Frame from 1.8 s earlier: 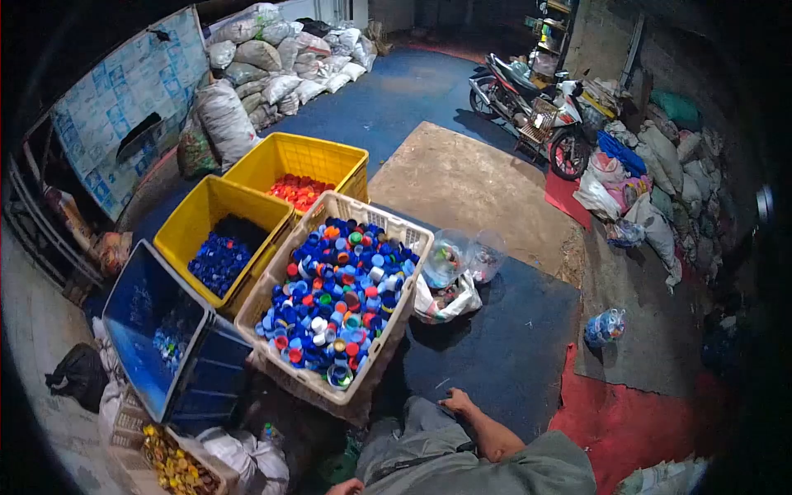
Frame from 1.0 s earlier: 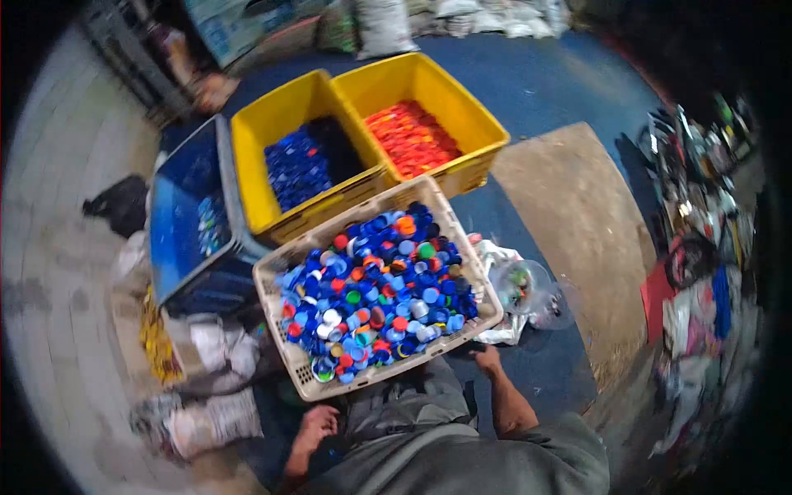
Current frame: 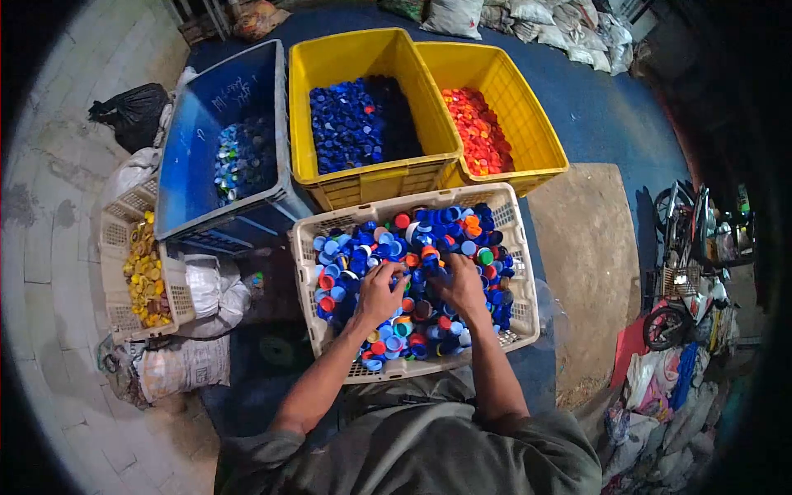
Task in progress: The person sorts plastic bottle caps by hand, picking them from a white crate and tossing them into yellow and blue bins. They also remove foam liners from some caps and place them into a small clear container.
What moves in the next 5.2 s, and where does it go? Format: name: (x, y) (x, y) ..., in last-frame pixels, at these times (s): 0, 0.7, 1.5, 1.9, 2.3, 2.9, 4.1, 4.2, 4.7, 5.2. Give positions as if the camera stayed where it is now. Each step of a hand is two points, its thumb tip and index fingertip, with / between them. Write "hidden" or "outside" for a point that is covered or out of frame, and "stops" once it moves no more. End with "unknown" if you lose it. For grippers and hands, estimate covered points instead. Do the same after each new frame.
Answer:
left hand: (407, 278)/(401, 270) (406, 255)/(407, 245) (431, 239)/(429, 239) (426, 259)/(423, 254) (404, 257)/(404, 254) (403, 247)/(404, 248) (386, 232)/(380, 224) (396, 249)/(387, 231) (401, 247)/(393, 227) (361, 249)/(365, 245)
right hand: (437, 279)/(446, 257) (456, 259)/(455, 245) (457, 245)/(455, 239) (450, 249)/(454, 230) (441, 229)/(451, 212) (436, 228)/(445, 210) (454, 217)/(457, 206) (465, 229)/(468, 217) (481, 256)/(475, 235) (469, 255)/(470, 230)

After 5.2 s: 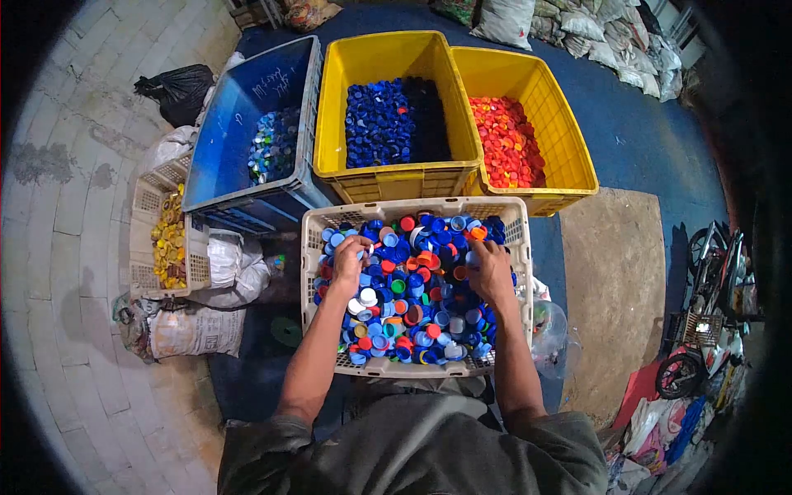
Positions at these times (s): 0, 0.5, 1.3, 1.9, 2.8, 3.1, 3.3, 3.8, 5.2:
handful of light blue bottle caps: hidden hidden (387, 245) (388, 283) (340, 284) (333, 279) (320, 264) (236, 164) hidden
left hand: (362, 245)/(367, 242) (390, 239)/(389, 228) (396, 241)/(398, 237) (384, 276)/(384, 273) (338, 283)/(339, 279) (333, 276)/(334, 274) (303, 254)/(310, 252) (214, 170)/(230, 165) (359, 275)/(362, 270)
right hand: (467, 267)/(471, 241) (470, 233)/(473, 217) (451, 238)/(458, 220) (399, 292)/(391, 270) (354, 290)/(343, 273) (342, 282)/(340, 273) (334, 258)/(333, 255) (300, 166)/(305, 150) (430, 281)/(434, 269)

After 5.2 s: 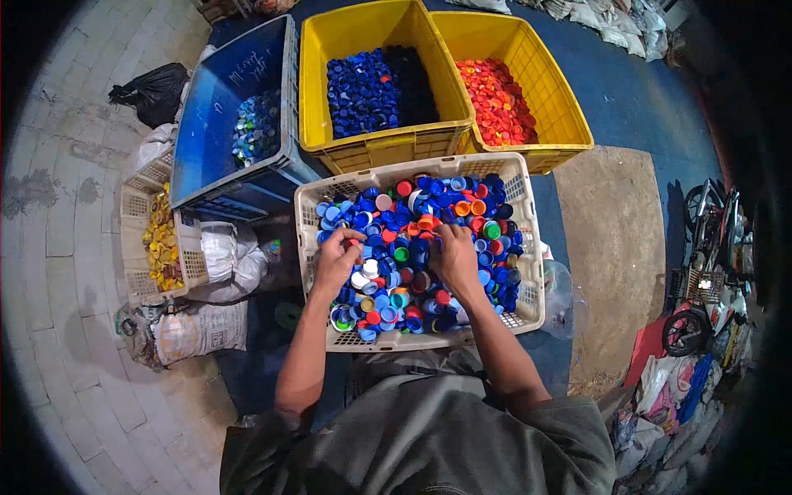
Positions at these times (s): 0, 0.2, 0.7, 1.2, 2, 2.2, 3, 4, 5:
handful of red and orange bottle caps: (354, 244) (386, 236) hidden hidden (390, 237) (383, 242) hidden (389, 226) (434, 218)
handful of orange and red bottle caps: hidden (427, 222) (459, 230) (491, 239) (478, 206) (480, 203) hidden (457, 226) (461, 231)
left hand: (360, 246)/(363, 241) (384, 239)/(384, 238) (421, 217)/(412, 208) (466, 211)/(459, 196) (392, 221)/(399, 220) (387, 220)/(386, 223) (429, 244)/(426, 229) (377, 211)/(394, 205) (424, 198)/(437, 197)
right hand: (434, 245)/(437, 232) (432, 232)/(439, 216) (433, 229)/(440, 223) (488, 244)/(490, 234) (481, 214)/(480, 204) (480, 211)/(480, 198) (489, 218)/(495, 204) (466, 230)/(455, 210) (470, 222)/(458, 209)

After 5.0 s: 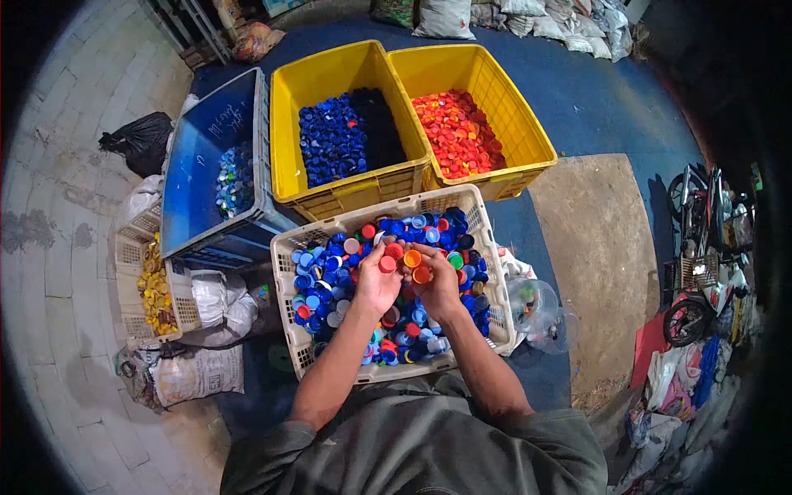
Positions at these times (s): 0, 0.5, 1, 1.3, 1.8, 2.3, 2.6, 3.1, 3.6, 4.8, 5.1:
handful of red and orange bottle caps: (391, 257) (423, 232) hidden hidden hidden hidden hidden hidden hidden hidden hidden
handful of orange and red bottle caps: (417, 266) (444, 239) hidden hidden hidden hidden hidden hidden hidden hidden hidden
handful of red and orange bottle caps: hidden hidden hidden hidden (366, 264) (343, 272) (328, 284) hidden hidden (349, 284) (335, 298)
handful of orange and red bottle caps: hidden hidden hidden hidden hidden hidden hidden hidden (388, 267) (427, 269) (415, 275)
left hand: (380, 240)/(392, 238) (416, 210)/(430, 212) (389, 163)/(395, 165) (369, 249)/(360, 239) (372, 268)/(366, 257) (339, 266)/(338, 260) (327, 272)/(328, 270) (354, 279)/(346, 260) (359, 272)/(350, 256) (351, 264)/(357, 264) (331, 274)/(341, 275)
right hand: (425, 257)/(413, 246) (444, 245)/(438, 228) (500, 191)/(499, 182) (466, 248)/(468, 237) (440, 292)/(442, 273) (392, 272)/(388, 258) (373, 266)/(370, 261) (364, 271)/(371, 262) (388, 278)/(391, 264) (431, 271)/(436, 259) (425, 273)/(430, 261)

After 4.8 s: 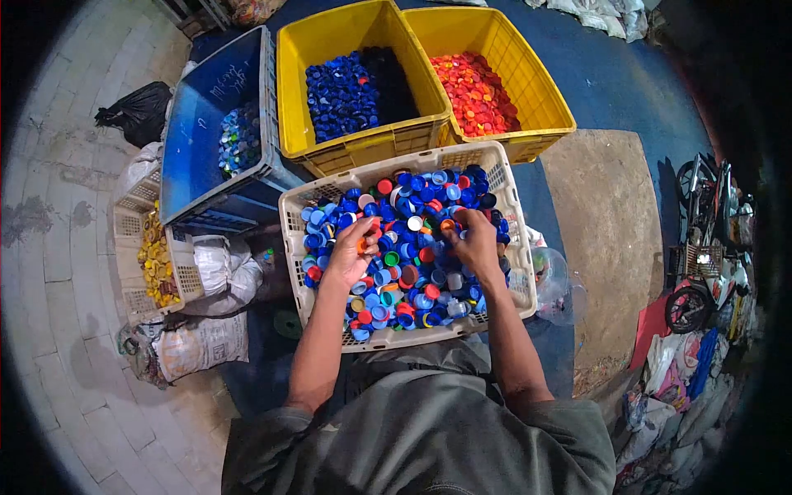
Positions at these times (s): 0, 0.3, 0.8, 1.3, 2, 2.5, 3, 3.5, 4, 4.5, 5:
handful of red and orange bottle caps: (366, 241) (351, 257) (365, 255) (405, 237) (458, 175) hidden hidden hidden hidden hidden hidden
handful of orange and red bottle caps: (449, 226) (437, 233) (415, 245) (429, 243) (476, 179) hidden hidden hidden hidden hidden hidden
handful of red bottle caps: hidden hidden hidden hidden hidden hidden (312, 270) (313, 274) (313, 280) (314, 286) (315, 292)
handful of red bottle caps: hidden hidden hidden hidden hidden hidden hidden hidden (370, 232) (395, 233) (409, 253)
left hand: (368, 220)/(375, 220) (347, 231)/(357, 232) (354, 238)/(369, 235) (407, 238)/(409, 222) (464, 175)/(465, 172) (368, 172)/(376, 165) (322, 266)/(311, 252) (316, 281)/(304, 261) (314, 280)/(306, 262) (312, 269)/(309, 259) (315, 276)/(319, 271)
right hand: (454, 230)/(460, 217) (447, 231)/(452, 219) (421, 235)/(408, 230) (424, 245)/(420, 231) (467, 179)/(460, 180) (484, 181)/(479, 174) (432, 240)/(431, 229) (371, 236)/(371, 226) (373, 238)/(372, 219) (389, 238)/(392, 231) (406, 252)/(397, 241)

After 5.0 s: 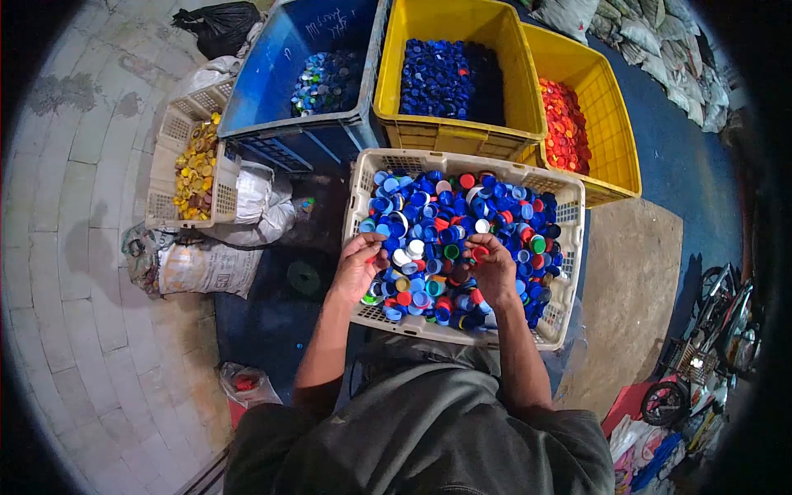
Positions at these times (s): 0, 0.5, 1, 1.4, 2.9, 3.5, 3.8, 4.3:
handful of red bottle caps: (372, 259) (396, 261) (419, 262) (405, 259) (433, 268) (435, 275) (436, 273) hidden
handful of red bottle caps: (479, 254) hidden hidden hidden hidden (476, 270) hidden hidden
left hand: (379, 243)/(384, 239) (421, 270)/(426, 258) (417, 267)/(420, 251) (424, 257)/(422, 248) (461, 276)/(463, 253) (456, 283)/(462, 258) (457, 280)/(465, 255) (468, 278)/(469, 259)
right hand: (477, 252)/(471, 238) (456, 271)/(458, 264) (443, 273)/(447, 266) (447, 267)/(454, 260) (468, 264)/(463, 253) (468, 275)/(462, 252) (469, 273)/(467, 255) (473, 280)/(473, 258)

